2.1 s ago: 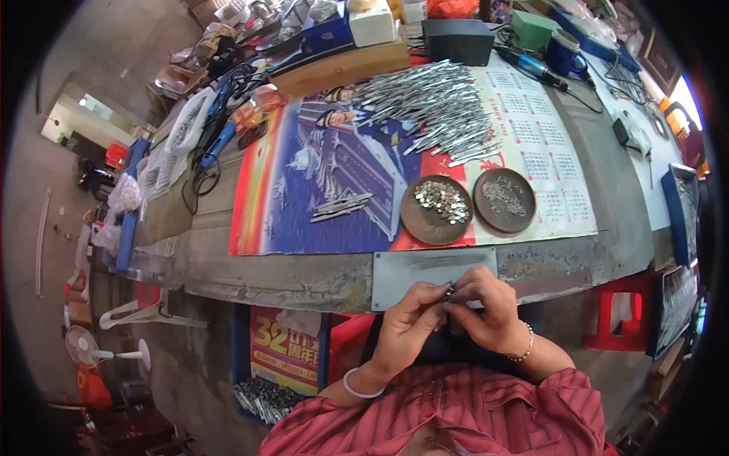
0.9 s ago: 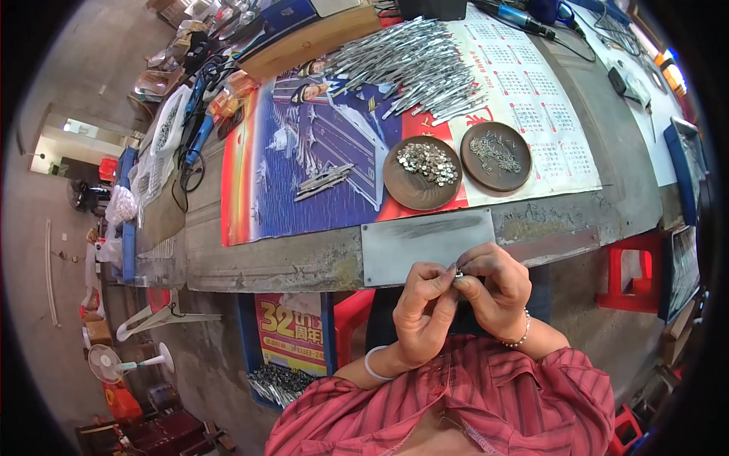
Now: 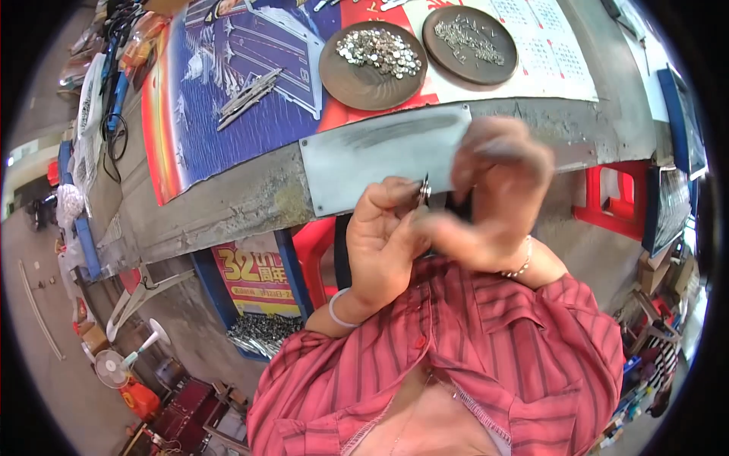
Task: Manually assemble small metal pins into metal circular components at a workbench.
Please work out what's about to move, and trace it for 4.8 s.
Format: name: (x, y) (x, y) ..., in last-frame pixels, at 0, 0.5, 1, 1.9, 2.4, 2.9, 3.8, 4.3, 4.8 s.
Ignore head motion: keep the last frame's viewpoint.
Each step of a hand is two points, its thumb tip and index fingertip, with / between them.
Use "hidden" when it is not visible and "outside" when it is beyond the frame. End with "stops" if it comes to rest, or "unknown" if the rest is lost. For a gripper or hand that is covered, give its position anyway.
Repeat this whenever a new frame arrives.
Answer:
slim metal rod with round fitting: (424, 194) (423, 202) (408, 155) (443, 122) (406, 150) (418, 193) (400, 200) (409, 216) (335, 282)
left hand: (419, 220)/(411, 197) (410, 221)/(404, 207) (402, 165)/(416, 145) (413, 136)/(434, 123) (399, 170)/(404, 140) (410, 219)/(409, 184) (399, 230)/(389, 191) (409, 227)/(400, 194) (345, 291)/(323, 272)
right hand: (425, 184)/(475, 119) (436, 159)/(481, 105) (518, 126)/(515, 126) (508, 129)/(516, 130) (431, 185)/(441, 171) (407, 200)/(421, 190) (405, 214)/(414, 204) (431, 188)/(420, 174) (378, 213)/(357, 211)

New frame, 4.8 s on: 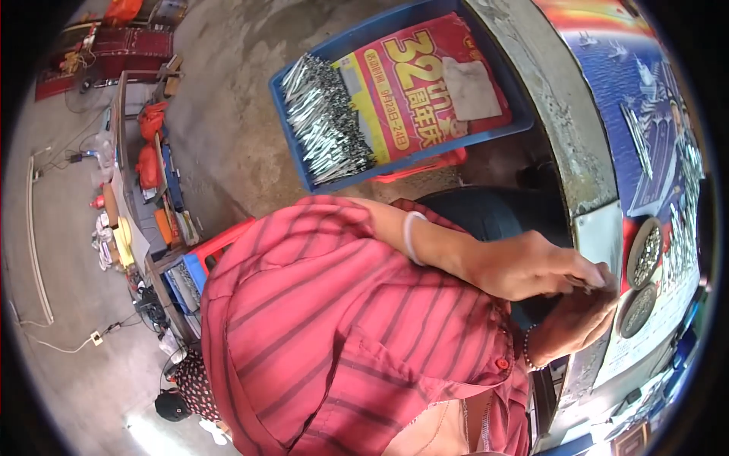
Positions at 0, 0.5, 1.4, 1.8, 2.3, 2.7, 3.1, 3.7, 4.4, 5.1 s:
slim metal rod with round fitting: (579, 283) (303, 108) hidden hidden hidden hidden hidden hidden hidden hidden
slim metal rod with round fitting: hidden hidden hidden (635, 155) (642, 157) (574, 295) (580, 310) (586, 312) (593, 329) (583, 328)
tiny metal pin: hidden hidden hidden hidden hidden hidden hidden (649, 317) (604, 334) hidden
left hand: (564, 286)/(593, 276) (314, 108)/(316, 103) (639, 159)/(646, 157) (634, 153)/(637, 146) (643, 162)/(645, 159) (568, 298)/(580, 294) (577, 313)/(583, 311) (580, 316)/(591, 314) (587, 324)/(601, 317) (578, 321)/(592, 314)
right hand: (615, 309)/(597, 273) (551, 244)/(556, 236) (587, 330)/(588, 331) (589, 323)/(592, 326) (626, 336)/(631, 338) (635, 312)/(637, 317) (645, 320)/(646, 315) (648, 320)/(650, 315) (611, 328)/(617, 320) (592, 330)/(601, 322)

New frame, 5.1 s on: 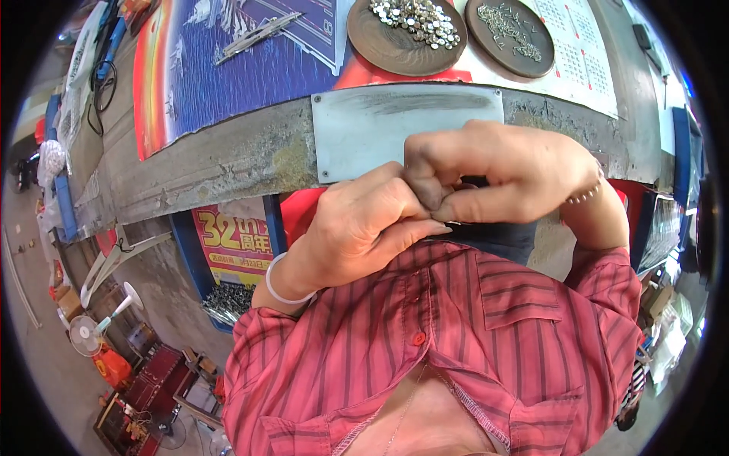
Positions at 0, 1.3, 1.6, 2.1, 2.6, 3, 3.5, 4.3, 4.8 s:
slim metal rod with round fitting: (447, 222) (392, 149) (412, 152) (464, 152) (483, 184) (475, 147) (482, 167) (457, 167) (426, 134)
left hand: (437, 224)/(425, 211) (385, 167)/(393, 143) (408, 170)/(412, 139) (455, 176)/(463, 136) (466, 206)/(479, 173) (465, 178)/(473, 147) (467, 195)/(480, 166) (443, 185)/(442, 163) (416, 142)/(431, 125)
right hand: (449, 217)/(437, 203) (446, 151)/(454, 134) (450, 176)/(456, 163) (469, 173)/(483, 165) (493, 191)/(496, 174) (476, 156)/(496, 151) (500, 138)/(516, 126) (450, 174)/(514, 115) (532, 137)/(540, 131)

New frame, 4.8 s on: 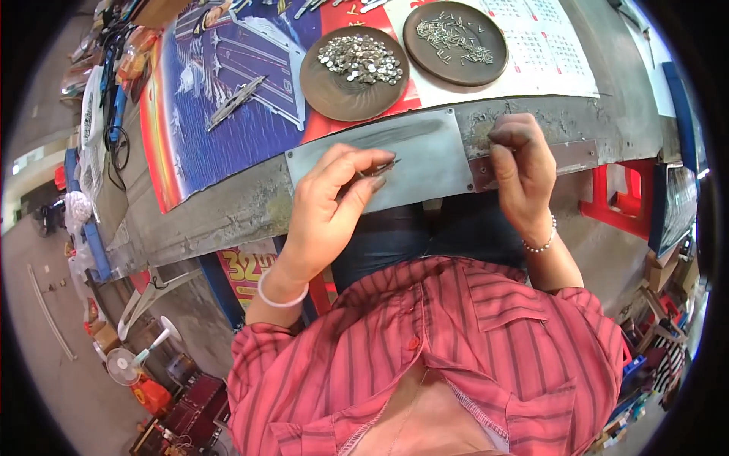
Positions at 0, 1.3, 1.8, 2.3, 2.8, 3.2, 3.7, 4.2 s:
slim metal rod with round fitting: (382, 169) (391, 152) (396, 200) (392, 196) (403, 212) (403, 221) (384, 211) (390, 205)
left hand: (373, 178)/(384, 159) (378, 169)/(392, 148) (392, 224)/(387, 185) (389, 225)/(378, 194) (395, 232)/(389, 204) (398, 245)/(403, 201) (376, 239)/(364, 208) (382, 237)/(374, 216)
right hand: (490, 146)/(499, 137) (457, 162)/(467, 154) (389, 203)/(404, 194) (384, 203)/(398, 198) (399, 217)/(407, 209) (415, 214)/(421, 217) (385, 222)/(391, 216) (387, 220)/(393, 214)

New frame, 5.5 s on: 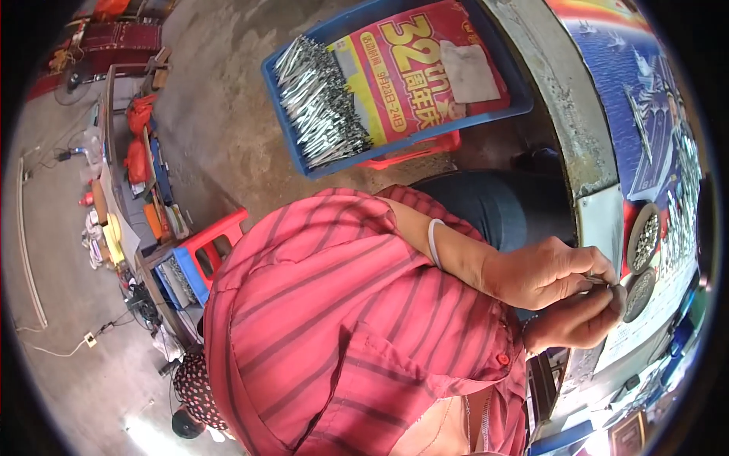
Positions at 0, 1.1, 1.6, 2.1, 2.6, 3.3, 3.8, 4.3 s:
slim metal rod with round fitting: hidden hidden hidden (635, 134) (642, 165) (576, 295) (581, 289) (574, 294)
left hand: (591, 289)/(608, 282) (311, 111)/(315, 97) (587, 132)/(603, 135) (632, 131)/(636, 127) (642, 159)/(644, 160) (568, 297)/(581, 294) (576, 290)/(586, 290) (574, 289)/(579, 293)
right hand: (612, 293)/(612, 276) (567, 285)/(559, 259) (605, 322)/(602, 315) (600, 307)/(600, 309) (607, 313)/(608, 315) (641, 291)/(641, 295) (650, 297)/(645, 293) (612, 323)/(605, 320)

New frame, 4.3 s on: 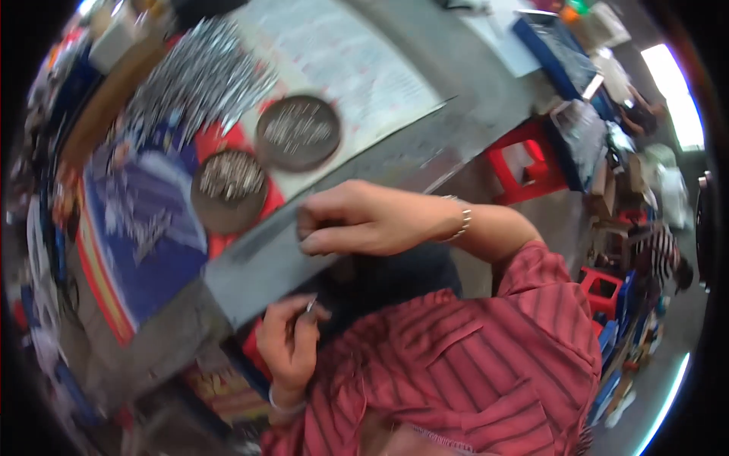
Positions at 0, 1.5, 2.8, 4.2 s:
slim metal rod with round fitting: (310, 308) (320, 314) (282, 301) (280, 290)
left hand: (305, 312)/(307, 300) (319, 318)/(303, 318) (285, 309)/(276, 299) (279, 307)/(278, 285)
right hand: (311, 251)/(321, 242) (315, 314)/(334, 290) (289, 277)/(282, 257) (311, 286)/(307, 280)

